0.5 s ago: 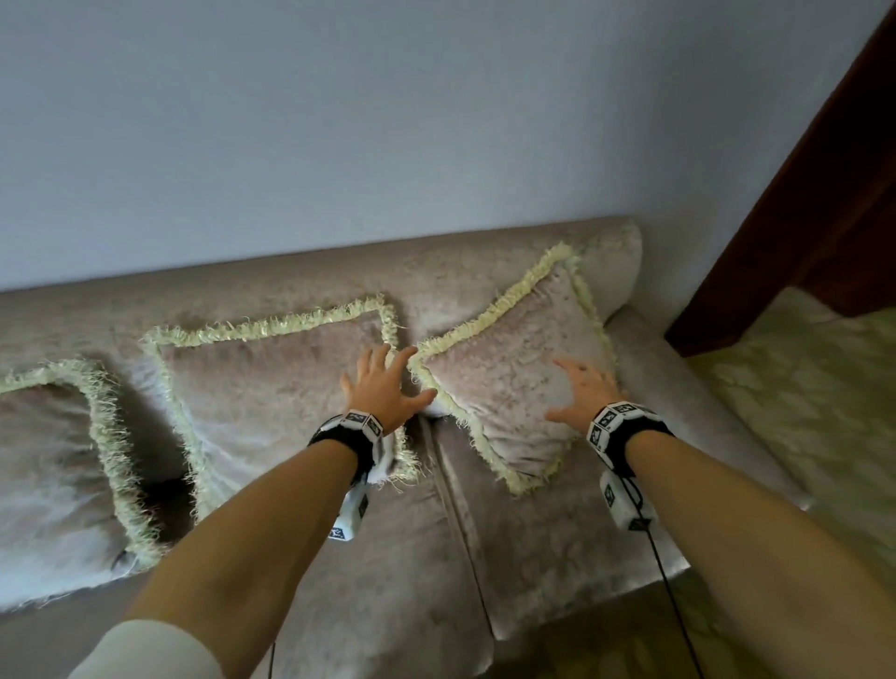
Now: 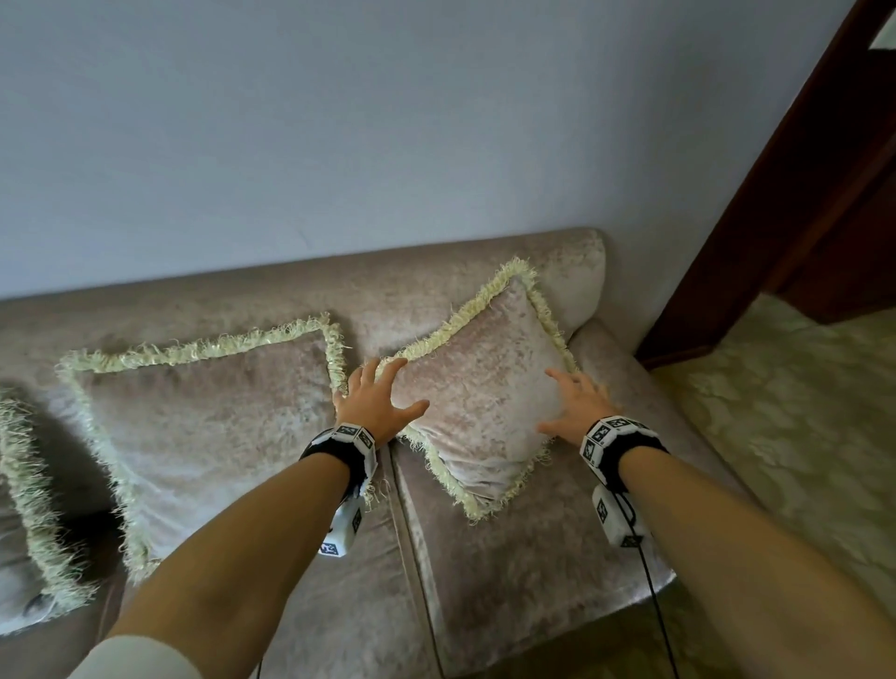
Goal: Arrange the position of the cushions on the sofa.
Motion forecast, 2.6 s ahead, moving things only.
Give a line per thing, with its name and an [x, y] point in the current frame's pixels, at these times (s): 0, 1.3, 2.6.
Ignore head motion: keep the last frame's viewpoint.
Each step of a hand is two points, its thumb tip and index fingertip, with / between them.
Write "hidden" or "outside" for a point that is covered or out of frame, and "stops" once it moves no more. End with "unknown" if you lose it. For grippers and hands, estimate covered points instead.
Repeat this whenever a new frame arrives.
beige velvet cushion with yellow fringe: [483, 389] [476, 384] [507, 391]
left hand: [427, 402]/[405, 360] [436, 355]/[406, 337] [488, 349]/[453, 357]
right hand: [537, 425]/[548, 371] [481, 325]/[471, 297] [522, 340]/[529, 327]

